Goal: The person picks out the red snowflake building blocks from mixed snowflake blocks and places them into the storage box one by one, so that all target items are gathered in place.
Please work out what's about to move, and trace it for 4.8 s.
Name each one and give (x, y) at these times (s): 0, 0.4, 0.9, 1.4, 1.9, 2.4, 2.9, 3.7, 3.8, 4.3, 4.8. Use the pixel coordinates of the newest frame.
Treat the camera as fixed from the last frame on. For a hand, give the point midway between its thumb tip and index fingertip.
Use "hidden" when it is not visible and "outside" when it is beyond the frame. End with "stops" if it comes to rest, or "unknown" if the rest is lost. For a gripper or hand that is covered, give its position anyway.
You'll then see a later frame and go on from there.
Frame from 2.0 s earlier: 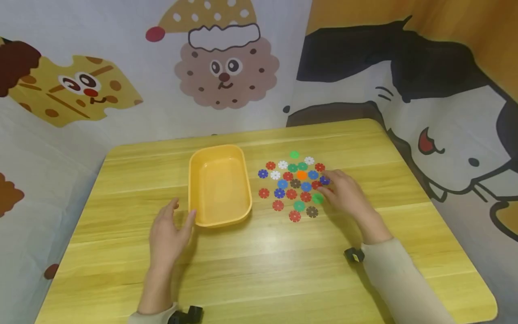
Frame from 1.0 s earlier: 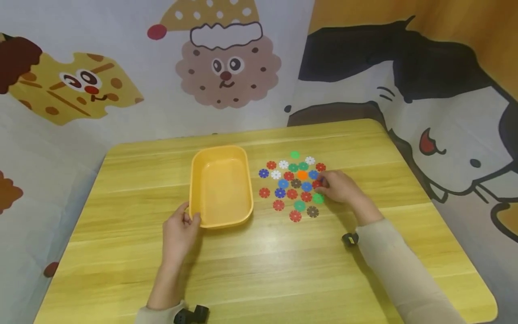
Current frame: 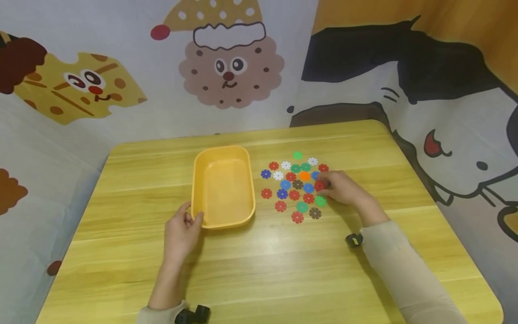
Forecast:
red snowflake block: (319, 185) (314, 178) (291, 173) (263, 170) (236, 170) (222, 170) (216, 170) (213, 178) stops
right hand: (318, 189) (312, 182) (289, 173) (260, 173) (234, 173) (219, 173) (215, 172) (214, 175) (213, 175) (222, 169) (239, 164)

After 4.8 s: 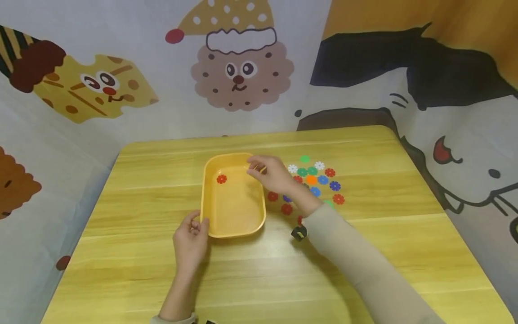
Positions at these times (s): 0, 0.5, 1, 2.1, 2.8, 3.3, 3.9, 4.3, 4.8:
red snowflake block: (273, 196) (273, 196) (273, 196) (272, 194) (270, 183) (262, 169) (245, 173) (236, 177) (227, 180)
right hand: (247, 167) (266, 171) (271, 186) (271, 199) (269, 189) (260, 171) (243, 176) (233, 179) (226, 182)

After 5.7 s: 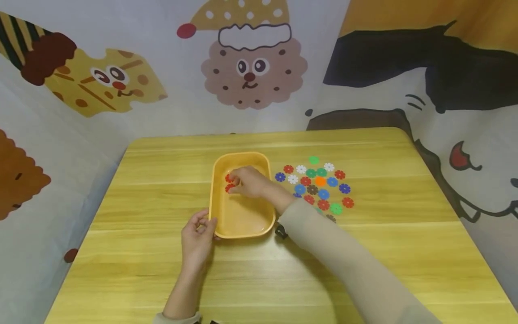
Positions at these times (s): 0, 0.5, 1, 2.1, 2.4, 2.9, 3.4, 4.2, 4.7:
red snowflake block: (295, 211) (295, 211) (295, 211) (295, 211) (295, 211) (294, 209) (294, 211) (290, 210) (286, 194)
right hand: (229, 186) (235, 182) (251, 179) (283, 194) (288, 201) (293, 211) (294, 214) (288, 216) (283, 198)

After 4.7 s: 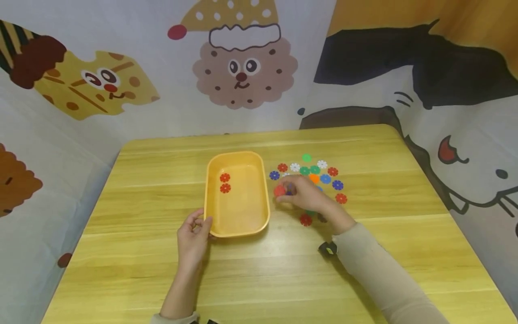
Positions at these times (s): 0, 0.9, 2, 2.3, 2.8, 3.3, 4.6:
red snowflake block: (280, 192) (261, 182) (231, 185) (229, 186) (227, 196) stops
right hand: (277, 197) (260, 186) (229, 189) (225, 190) (225, 201) (221, 198) (241, 177)

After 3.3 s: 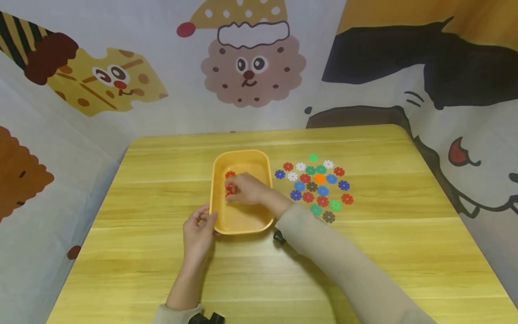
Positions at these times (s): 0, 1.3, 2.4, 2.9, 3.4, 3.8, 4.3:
right hand: (227, 196) (247, 175) (283, 164) (289, 168) stops

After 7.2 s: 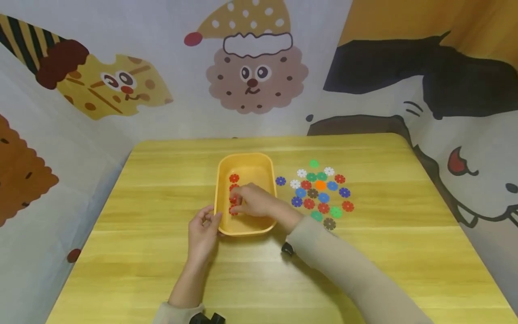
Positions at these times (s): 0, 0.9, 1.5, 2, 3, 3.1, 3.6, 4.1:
red snowflake block: (307, 225) (307, 225) (307, 225) (307, 225) (306, 223) (305, 224) (302, 219) (298, 206)
right hand: (232, 207) (269, 204) (285, 207) (293, 215) (308, 227) (307, 228) (301, 225) (296, 212)

